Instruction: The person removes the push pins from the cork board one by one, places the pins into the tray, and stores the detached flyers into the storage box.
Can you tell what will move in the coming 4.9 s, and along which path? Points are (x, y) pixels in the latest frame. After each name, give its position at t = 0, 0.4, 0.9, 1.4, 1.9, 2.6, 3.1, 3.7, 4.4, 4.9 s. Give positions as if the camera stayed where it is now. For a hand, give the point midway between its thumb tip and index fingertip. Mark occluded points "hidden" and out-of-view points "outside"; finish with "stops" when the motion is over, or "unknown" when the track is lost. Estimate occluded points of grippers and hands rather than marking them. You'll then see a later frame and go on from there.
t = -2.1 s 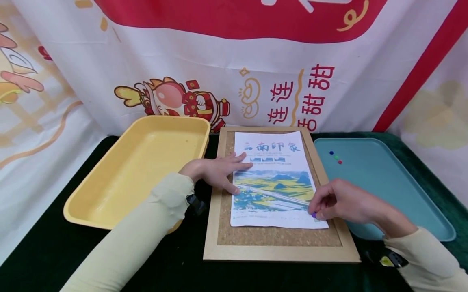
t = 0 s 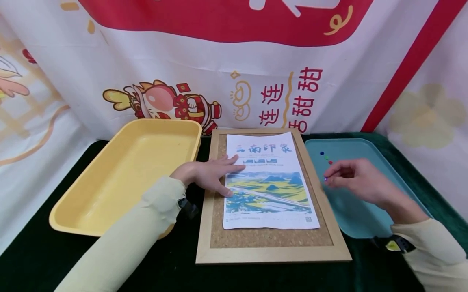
purple push pin: (325, 179) (342, 174) (346, 169) (346, 163) (337, 167) stops
right hand: (320, 178) (336, 167) (341, 163) (341, 161) (335, 163) (333, 165) (333, 160) (310, 155) (292, 152) (294, 153)

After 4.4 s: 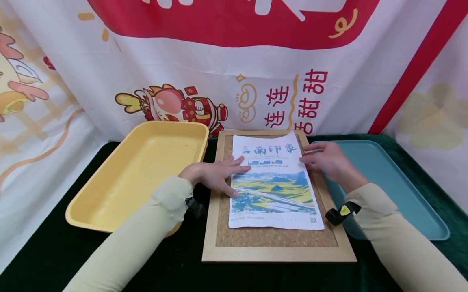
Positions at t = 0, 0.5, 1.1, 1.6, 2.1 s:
landscape-print paper flyer: (271, 178) (274, 171) (269, 150) (251, 148) (222, 147)
right hand: (297, 153) (299, 154) (302, 143) (289, 138) (263, 134)

